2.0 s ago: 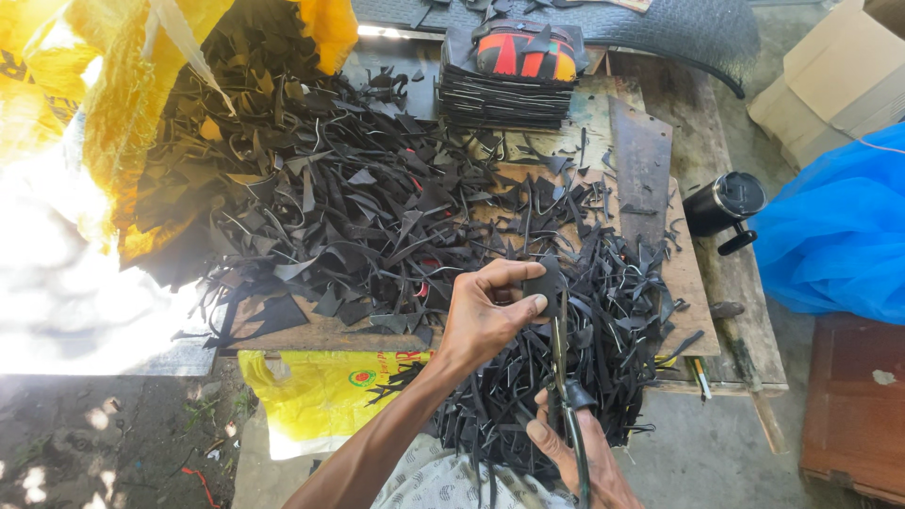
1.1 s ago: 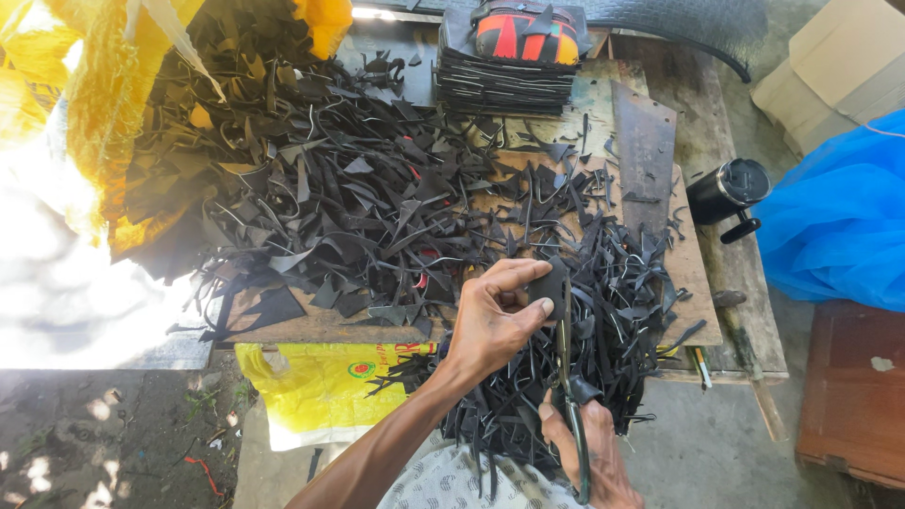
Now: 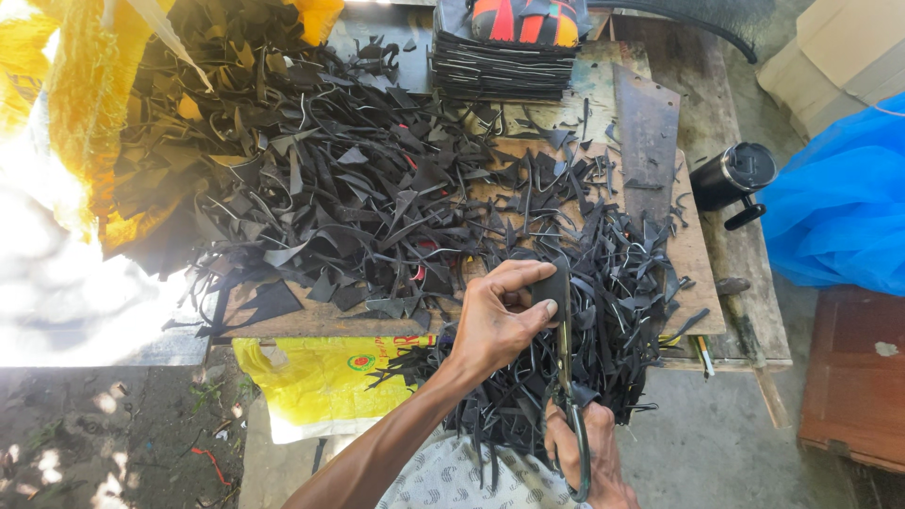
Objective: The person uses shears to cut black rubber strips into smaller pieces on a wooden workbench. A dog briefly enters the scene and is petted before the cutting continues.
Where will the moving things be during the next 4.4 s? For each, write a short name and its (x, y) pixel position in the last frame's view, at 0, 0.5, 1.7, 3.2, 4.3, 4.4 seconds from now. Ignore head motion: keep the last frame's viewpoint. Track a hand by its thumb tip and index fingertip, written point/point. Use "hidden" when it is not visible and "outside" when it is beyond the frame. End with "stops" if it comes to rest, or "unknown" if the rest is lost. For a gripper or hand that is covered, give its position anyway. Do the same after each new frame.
large metal shears with black handles: (567, 380) (568, 381) (576, 379) (607, 368) (626, 361) (651, 360)
rounded black rubber piece: (552, 288) (552, 292) (562, 310) (559, 302) hidden hidden
left hand: (552, 307)/(555, 271) (553, 306)/(557, 272) (559, 328)/(566, 291) (543, 361)/(567, 317) (499, 240)/(505, 216) (512, 256)/(523, 235)
right hand: (553, 413)/(547, 418) (551, 411)/(553, 430) (561, 400)/(559, 418) (583, 380)/(586, 410) (601, 373)/(599, 399) (621, 371)/(617, 399)

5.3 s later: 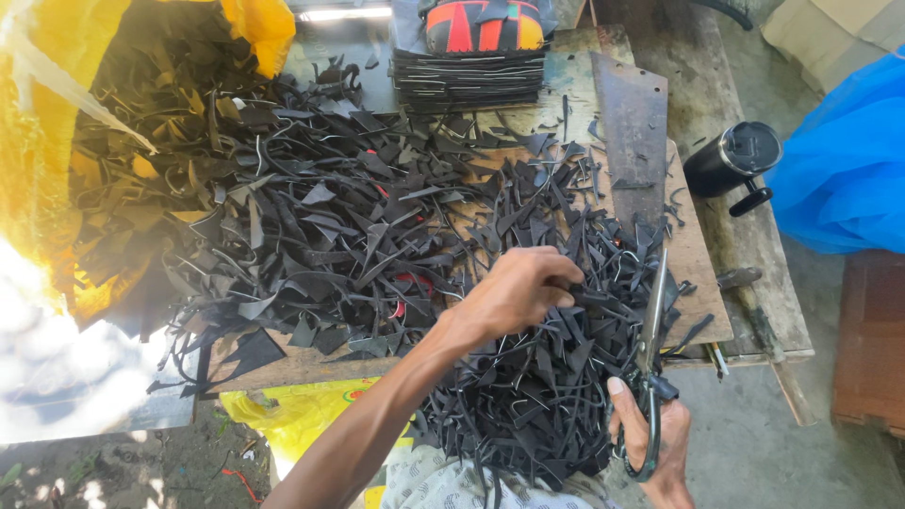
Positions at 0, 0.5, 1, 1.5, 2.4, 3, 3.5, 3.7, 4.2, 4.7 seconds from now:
large metal shears with black handles: (648, 368) (600, 378) (605, 385) (594, 382) (594, 376) (607, 368) (595, 374) (597, 377) (600, 377) (588, 289)
narrow black rubber strip: (566, 287) (537, 267) (540, 289) (519, 286) hidden hidden hidden hidden hidden hidden
handful of black rubber scraps: hidden hidden hidden hidden (429, 180) (531, 221) (511, 259) (511, 259) (511, 259) hidden
wide angular black rubber piece: hidden hidden hidden hidden hidden hidden hidden hidden (457, 174) (529, 298)
left hand: (566, 303)/(574, 283) (509, 277)/(514, 269) (521, 299)/(524, 278) (511, 290)/(515, 253) (468, 190)/(421, 133) (536, 255)/(534, 215) (435, 345)/(422, 301) (447, 321)/(445, 300) (455, 190)/(459, 178) (514, 334)/(513, 318)
right hand: (615, 383)/(616, 410) (567, 409)/(576, 408) (583, 402)/(588, 429) (570, 404)/(580, 429) (577, 407)/(584, 419) (593, 410)/(584, 402) (572, 398)/(582, 410) (572, 401)/(579, 414) (575, 399)/(584, 418) (547, 318)/(544, 337)

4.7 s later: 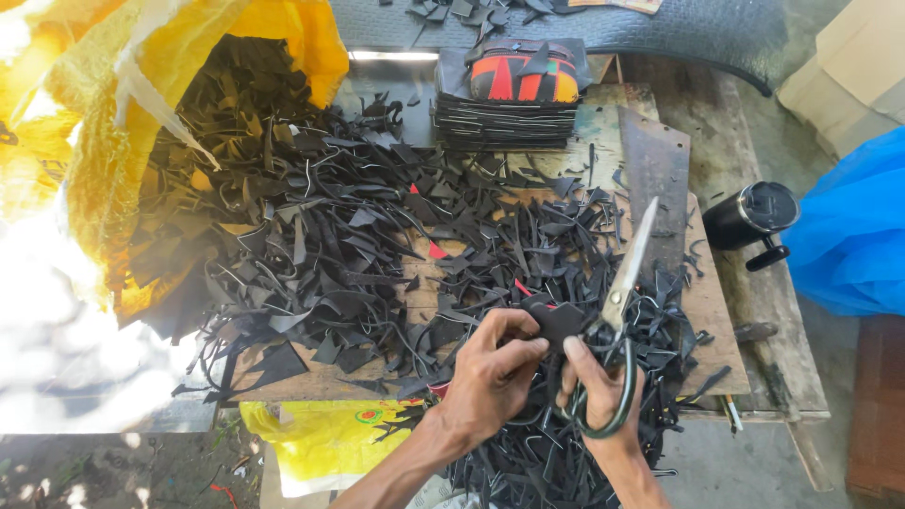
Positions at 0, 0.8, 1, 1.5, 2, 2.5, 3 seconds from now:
large metal shears with black handles: (615, 320) (637, 318) (605, 310) (635, 303) (619, 311) (607, 350) (598, 359)
wide angular black rubber piece: (557, 324) (543, 324) (554, 325) (556, 328) (548, 317) (517, 263) (518, 255)
left hand: (542, 357)/(543, 342) (529, 357)/(538, 313) (539, 367)/(549, 321) (541, 361)/(547, 323) (542, 337)/(540, 306) (512, 280)/(506, 244) (507, 264)/(489, 259)
right hand: (573, 345)/(568, 363) (607, 336)/(593, 347) (566, 345)/(568, 356) (592, 330)/(596, 341) (575, 341)/(575, 343) (567, 377)/(569, 382) (562, 394)/(567, 392)

